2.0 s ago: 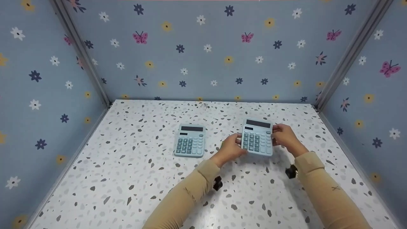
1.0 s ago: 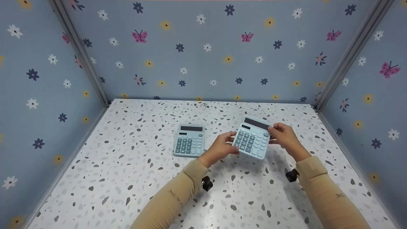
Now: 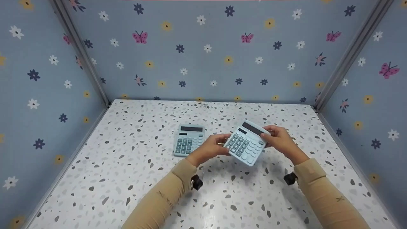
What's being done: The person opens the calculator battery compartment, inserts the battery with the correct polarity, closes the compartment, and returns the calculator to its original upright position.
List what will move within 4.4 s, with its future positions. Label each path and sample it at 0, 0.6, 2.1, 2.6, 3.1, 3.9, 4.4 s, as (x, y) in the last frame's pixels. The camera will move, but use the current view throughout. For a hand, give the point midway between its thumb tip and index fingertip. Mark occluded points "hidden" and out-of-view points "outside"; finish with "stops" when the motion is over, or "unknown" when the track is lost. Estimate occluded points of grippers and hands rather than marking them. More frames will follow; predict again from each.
light blue calculator: (247, 142) (246, 143) (246, 142) (239, 137) (238, 137) (230, 142) (227, 146)
small light blue battery cover: hidden hidden hidden hidden (250, 140) (239, 143) (236, 147)
left hand: (227, 140) (229, 143) (229, 143) (225, 137) (221, 133) (214, 133) (212, 138)
right hand: (256, 131) (255, 131) (251, 131) (252, 130) (250, 128) (243, 132) (239, 135)

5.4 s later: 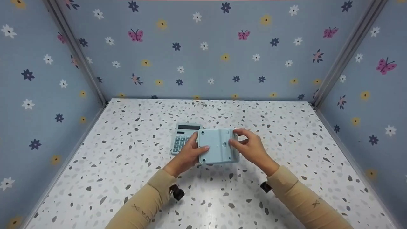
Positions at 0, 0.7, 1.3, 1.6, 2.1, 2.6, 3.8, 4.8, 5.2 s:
light blue calculator: (218, 146) (221, 147) (219, 147) (218, 147) (219, 148) (219, 147) (216, 147) (204, 147) (199, 146)
small light blue battery cover: (228, 144) (232, 142) (230, 144) (230, 144) (230, 143) (231, 143) (242, 133) (262, 133) (267, 138)
left hand: (203, 135) (206, 136) (205, 136) (204, 136) (204, 136) (205, 136) (201, 136) (188, 135) (184, 135)
right hand: (227, 133) (226, 135) (223, 136) (222, 137) (223, 139) (224, 141) (236, 128) (257, 130) (261, 135)

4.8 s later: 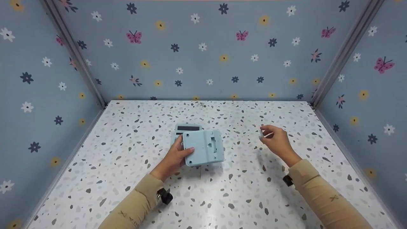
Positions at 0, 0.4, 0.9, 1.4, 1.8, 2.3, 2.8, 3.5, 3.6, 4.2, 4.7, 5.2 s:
light blue calculator: (203, 148) (199, 147) (196, 146) (195, 147) (195, 147) (193, 147) (192, 146) (192, 147) (192, 147) (191, 146) stops
small light blue battery cover: (261, 133) (266, 138) (268, 146) (268, 149) (268, 149) (268, 149) (270, 153) stops
left hand: (187, 137) (183, 136) (181, 135) (180, 136) (180, 136) (178, 136) (176, 136) (175, 136) stops
right hand: (256, 130) (260, 135) (262, 143) (263, 146) (263, 147) (263, 147) (260, 141) (245, 134) (243, 134) (230, 135) (220, 139) (217, 143)

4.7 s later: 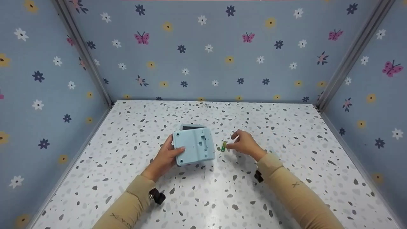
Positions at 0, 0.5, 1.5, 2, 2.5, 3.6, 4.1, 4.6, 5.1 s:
light blue calculator: (194, 146) (193, 147) (192, 147) (192, 147) (193, 146) (197, 145) (199, 144) (203, 143) (209, 142)
green and gold battery: (224, 146) (224, 146) (222, 146) (223, 145) (226, 146) (233, 133) stops
left hand: (179, 136) (178, 136) (177, 137) (177, 138) (178, 136) (182, 134) (184, 133) (188, 133) (194, 132)
right hand: (225, 140) (222, 144) (217, 142) (217, 145) (219, 142) (225, 130) stops

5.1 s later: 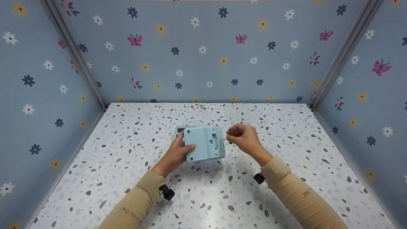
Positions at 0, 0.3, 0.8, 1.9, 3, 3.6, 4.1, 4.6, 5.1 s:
light blue calculator: (204, 144) (208, 144) (213, 144) (216, 145) stops
green and gold battery: (228, 134) (229, 135) (227, 139) (228, 142) (227, 143) (226, 144) (227, 144) (229, 145) (230, 146)
left hand: (189, 134) (194, 133) (199, 133) (202, 135) (202, 135) (201, 135) (201, 135) stops

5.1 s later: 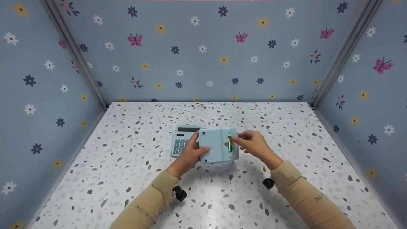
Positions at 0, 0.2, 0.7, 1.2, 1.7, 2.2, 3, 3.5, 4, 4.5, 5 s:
right hand: (230, 135) (233, 135) (245, 133) (254, 133) (260, 138) (264, 140) (263, 149) (262, 150) (263, 151) (262, 148) (262, 143)

